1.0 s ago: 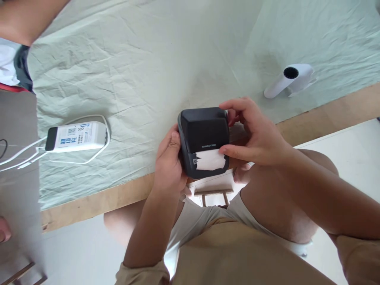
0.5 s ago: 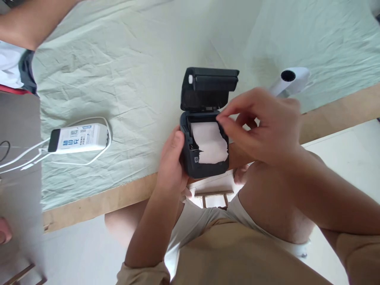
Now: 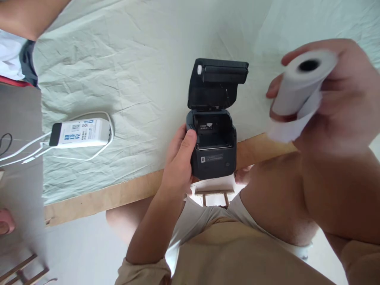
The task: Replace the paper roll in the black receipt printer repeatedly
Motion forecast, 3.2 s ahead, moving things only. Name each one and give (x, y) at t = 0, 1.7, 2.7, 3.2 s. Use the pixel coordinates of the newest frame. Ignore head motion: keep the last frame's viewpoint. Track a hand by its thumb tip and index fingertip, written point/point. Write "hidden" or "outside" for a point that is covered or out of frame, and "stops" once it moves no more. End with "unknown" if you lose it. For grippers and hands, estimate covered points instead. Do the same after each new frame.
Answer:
thick white paper roll with small core: (300, 87) (248, 102) stops
left hand: (193, 122)/(203, 128) (193, 122)/(201, 128) (217, 141)/(200, 126) (218, 139)/(202, 126)

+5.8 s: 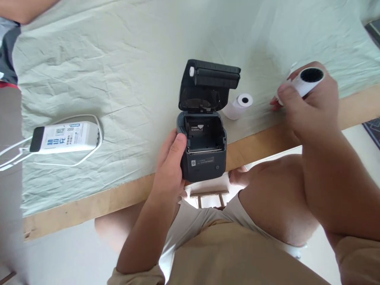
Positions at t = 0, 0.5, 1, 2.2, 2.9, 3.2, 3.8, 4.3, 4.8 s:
thick white paper roll with small core: (238, 106) (238, 106) (238, 107) (259, 96) (204, 131) (204, 128) (204, 143) (204, 144) hidden
thin white paper roll with wide black core: (302, 83) (269, 88) stops
right hand: (268, 88)/(284, 89) (255, 105)/(271, 74) (227, 116)/(231, 94) (244, 110)/(258, 74) (212, 126)/(195, 117) (218, 124)/(197, 108) (209, 159)/(212, 167) (213, 173)/(216, 174) (238, 131)/(229, 99)

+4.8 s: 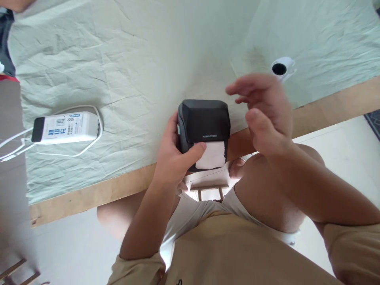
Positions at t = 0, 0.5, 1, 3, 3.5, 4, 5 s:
thick white paper roll with small core: hidden hidden hidden (267, 79) (238, 98) (241, 94) (241, 94)
thin white paper roll with wide black core: (278, 72) (278, 72) (278, 72) (278, 72) (278, 72) (278, 72) (289, 61)
left hand: (206, 139)/(186, 113) (202, 124)/(193, 118) (173, 114)/(188, 122) (183, 112)/(192, 118) (186, 110)/(195, 116) (186, 112)/(193, 116) (185, 113)/(193, 119)
right hand: (238, 117)/(229, 84) (210, 136)/(201, 101) (216, 135)/(212, 108) (247, 85)/(246, 82) (225, 113)/(228, 89) (270, 85)/(282, 45) (261, 84)/(284, 49)

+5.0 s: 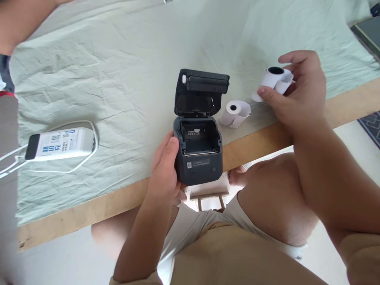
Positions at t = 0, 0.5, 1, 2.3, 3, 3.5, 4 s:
thin white paper roll with wide black core: (271, 82) (242, 107) (199, 143) (199, 148) hidden hidden hidden
left hand: (178, 129)/(188, 133) (185, 133)/(191, 136) (185, 134)/(190, 135) (200, 150)/(184, 124) (198, 148)/(188, 128) (173, 129)/(184, 135) unknown

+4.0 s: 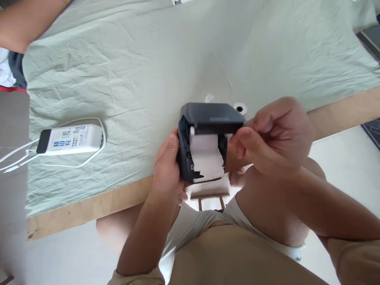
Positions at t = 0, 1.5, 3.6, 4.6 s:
thick white paper roll with small core: (239, 110) (239, 110) (252, 106) (204, 144)
right hand: (228, 134)/(252, 140) (263, 103)/(268, 89) (242, 116)/(248, 87) (214, 142)/(213, 150)

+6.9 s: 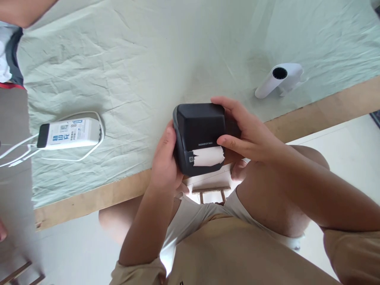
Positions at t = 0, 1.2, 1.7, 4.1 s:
thick white paper roll with small core: hidden hidden (211, 126) (246, 96)
thin white paper roll with wide black core: (271, 82) (271, 82) (271, 82) (200, 118)
right hand: (211, 142)/(203, 104) (215, 109)/(219, 110) (218, 125)/(204, 105) (209, 120)/(199, 117)

